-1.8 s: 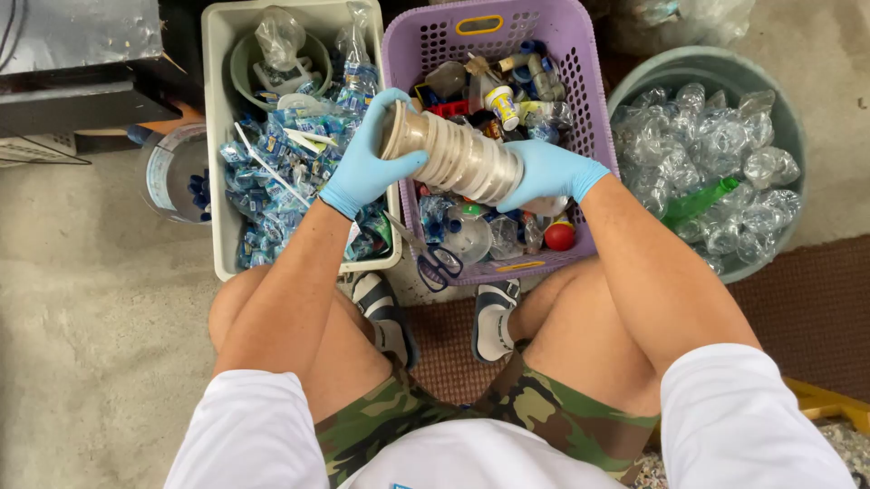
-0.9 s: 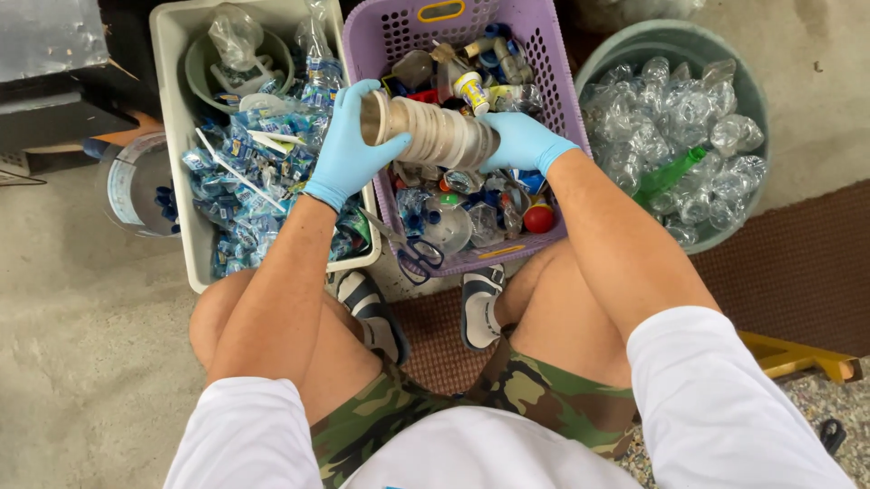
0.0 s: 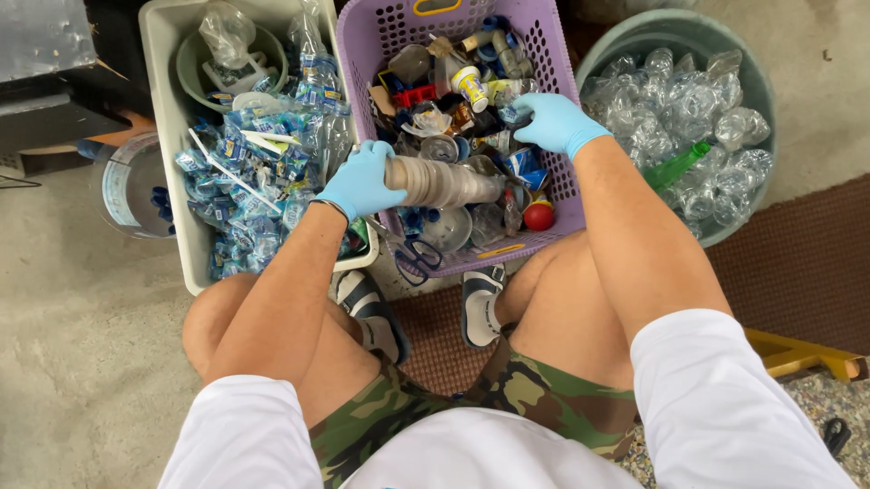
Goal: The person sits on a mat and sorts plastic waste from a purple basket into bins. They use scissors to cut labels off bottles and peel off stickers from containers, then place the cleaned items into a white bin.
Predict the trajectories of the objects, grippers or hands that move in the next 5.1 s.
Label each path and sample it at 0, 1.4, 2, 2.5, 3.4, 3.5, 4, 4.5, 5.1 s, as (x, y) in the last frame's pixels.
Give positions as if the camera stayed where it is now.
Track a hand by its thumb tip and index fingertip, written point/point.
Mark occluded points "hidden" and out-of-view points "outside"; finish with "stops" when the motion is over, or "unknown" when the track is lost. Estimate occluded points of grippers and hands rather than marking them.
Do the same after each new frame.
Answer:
stack of clear plastic cups: (438, 182) (421, 166) (419, 193) stops
crumpled clear water bottle with blue neck: (511, 94) (497, 101) (429, 108) (419, 225) (341, 211) (334, 201) (355, 177) (261, 222) (300, 194)
blue-handled scissors: (405, 250) (405, 250) (405, 250) (405, 250) (405, 250) (405, 250) (405, 250) (405, 250) (399, 233)
blue plastic bottle label: hidden hidden (436, 113) (413, 189) (332, 168) (327, 158) (348, 143) (264, 159) (282, 145)
left hand: (411, 196)/(392, 161) (387, 133)/(374, 104) (424, 151)/(386, 79) (413, 192)/(401, 147) (320, 156)/(324, 134) (320, 140)/(321, 124) (329, 125)/(242, 81) (242, 144)/(278, 132) (300, 191)/(270, 137)
right hand: (515, 137)/(513, 108) (501, 125)/(510, 117) (446, 90)/(459, 73) (424, 217)/(422, 147) (375, 192)/(411, 179) (380, 182)/(418, 177) (401, 169)/(438, 168) (382, 276)/(376, 201) (419, 246)/(415, 228)

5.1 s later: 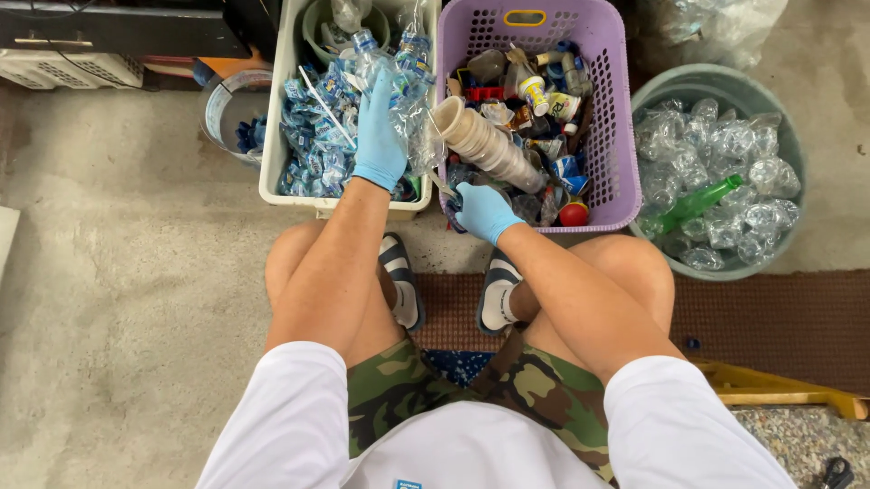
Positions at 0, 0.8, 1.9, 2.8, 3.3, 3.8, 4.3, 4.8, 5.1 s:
crumpled clear water bottle with blue neck: (402, 103) (412, 87) (424, 93) (371, 76) (381, 86) (457, 107) (475, 100) (482, 98) (478, 105)
blue-handled scissors: (450, 197) (474, 149) (471, 144) (461, 179) (454, 204) (463, 204) stops
blue plastic bottle label: (387, 79) (404, 70) (422, 78) (359, 53) (373, 62) (453, 96) (470, 87) (474, 84) (465, 92)
left hand: (389, 121)/(379, 72) (370, 61)/(387, 76) (391, 55)/(447, 59) (336, 43)/(335, 48) (365, 112)/(353, 51) (429, 81)/(425, 74) (455, 95)/(444, 97) (443, 87)/(440, 89) (449, 94)/(445, 95)
right hand: (465, 212)/(464, 198) (474, 158)/(461, 149) (464, 160)/(466, 165) (468, 196)/(472, 186) (460, 220)/(470, 208) (458, 132)/(480, 92) (472, 113)/(497, 68) (482, 101)/(491, 80) (482, 95)/(482, 89)

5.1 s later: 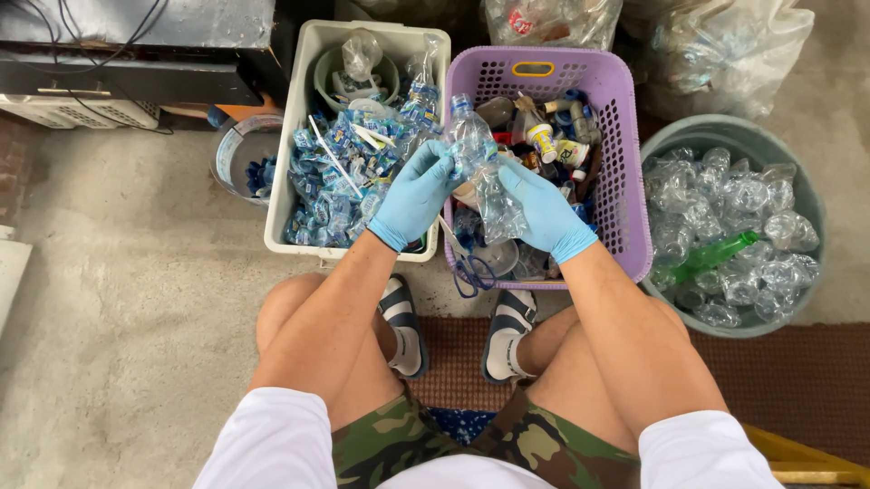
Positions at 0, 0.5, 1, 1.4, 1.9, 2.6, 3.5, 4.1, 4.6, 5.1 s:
stack of clear plastic cups: (489, 200) (489, 200) (489, 200) (489, 200) (489, 200) (489, 200) (489, 200) (536, 182) (529, 174) (519, 164)
crumpled clear water bottle with blue neck: (483, 170) (470, 163) (476, 161) (476, 162) (466, 157) (487, 155) (583, 131) (742, 241) (742, 211) (742, 211)
blue plastic bottle label: (469, 158) (457, 156) (451, 154) (459, 152) (441, 157) (423, 139) (414, 148) hidden hidden hidden
left hand: (453, 158)/(449, 159) (448, 158)/(443, 163) (445, 149)/(442, 154) (449, 155)/(443, 159) (447, 151)/(439, 157) (415, 135)/(405, 131) (422, 153)/(426, 136) (507, 186)/(495, 177) (515, 194)/(503, 179) (505, 213)/(502, 193)
right hand: (486, 165)/(486, 153) (455, 201)/(479, 146) (475, 182)/(484, 147) (479, 172)/(486, 151) (468, 203)/(482, 140) (478, 193)/(484, 164) (591, 160)/(592, 145) (770, 225)/(760, 231) (766, 235)/(783, 241) (608, 204)/(610, 197)

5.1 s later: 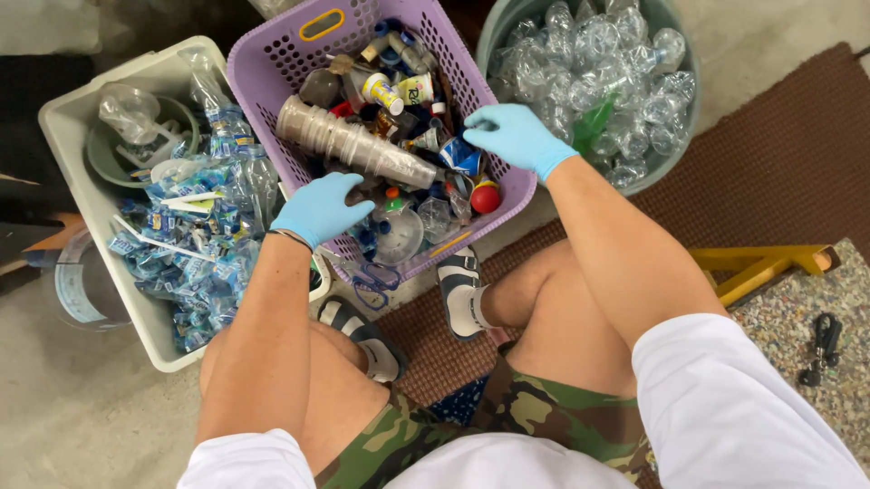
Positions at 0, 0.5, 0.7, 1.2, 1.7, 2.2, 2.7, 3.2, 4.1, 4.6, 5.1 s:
stack of clear plastic cups: (356, 143) (349, 141) (342, 143) (319, 139) (295, 110) (315, 144) (373, 150) (395, 127) (430, 90) (567, 62) (523, 60)
left hand: (370, 201)/(362, 178) (362, 224)/(356, 199) (351, 234)/(346, 208) (328, 232)/(319, 209) (264, 124)/(195, 98) (248, 122)/(225, 84) (323, 140)/(296, 89) (340, 122)/(306, 60) (365, 109)/(300, 53) (410, 153)/(405, 106) (380, 185)/(379, 146)
right hand: (463, 136)/(464, 125) (414, 185)/(419, 150) (401, 190)/(408, 151) (358, 192)/(370, 161) (352, 171)/(359, 134) (378, 200)/(386, 153) (435, 199)/(414, 167) (451, 180)/(464, 131) (483, 157)/(487, 101) (541, 88)/(571, 79) (507, 122)/(544, 110)

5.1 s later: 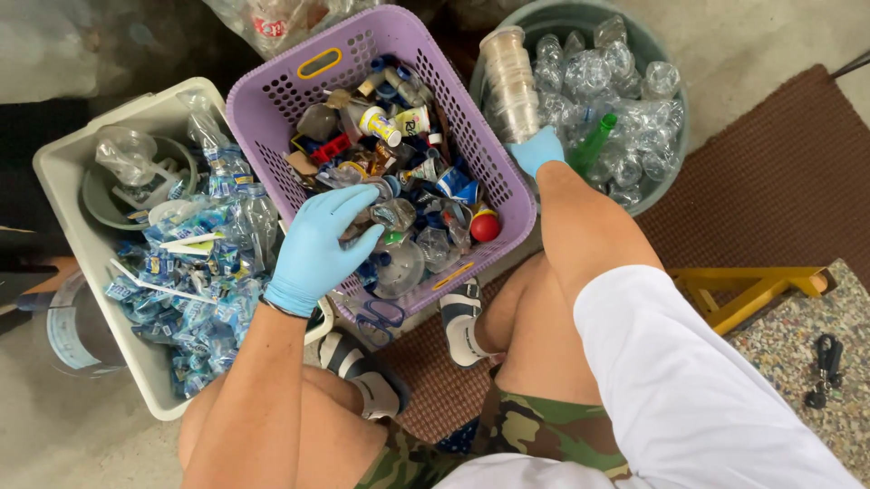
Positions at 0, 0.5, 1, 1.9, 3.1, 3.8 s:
stack of clear plastic cups: (514, 92) (515, 103) (511, 115) stops
blue-handled scissors: (364, 311) (364, 311) (364, 311) (364, 311) (359, 313) (327, 255)
small clear bottle with red label: (457, 225) (457, 225) (461, 239) (337, 225) (191, 255) (175, 253)
left hand: (380, 226)/(378, 189) (376, 228)/(375, 197) (368, 237)/(369, 208) (339, 238)/(314, 194) (163, 255)/(180, 223) (152, 250)/(161, 219)
right hand: (500, 152)/(537, 139) (507, 125)/(556, 104) (440, 236)/(453, 229) (355, 213)/(331, 203) (359, 323)/(376, 307) (350, 269)/(315, 239)

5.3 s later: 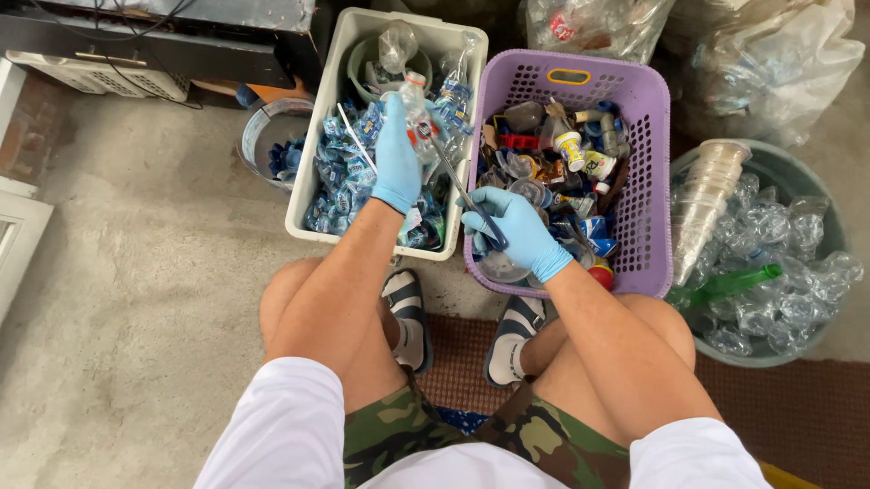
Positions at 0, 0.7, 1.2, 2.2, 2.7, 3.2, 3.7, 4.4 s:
blue-handled scissors: (468, 200) (477, 253) (475, 258) (483, 262) stops
small clear bottle with red label: (420, 125) (414, 118) (419, 120) (501, 150) (513, 143) (505, 147) (500, 154) (494, 147)
left hand: (391, 94)/(430, 103) (392, 101)/(396, 91) (400, 101)/(427, 106) (491, 163)/(479, 159) (488, 162)/(493, 160) (505, 173)/(492, 164) (478, 163)/(474, 168) (485, 166)/(478, 168)
right hand: (462, 217)/(466, 208) (485, 268)/(493, 269) (475, 276)/(492, 267) (503, 166)/(510, 164) (518, 156)/(521, 158) (515, 159)/(520, 166) (521, 161)/(516, 177) (500, 163)/(505, 154)

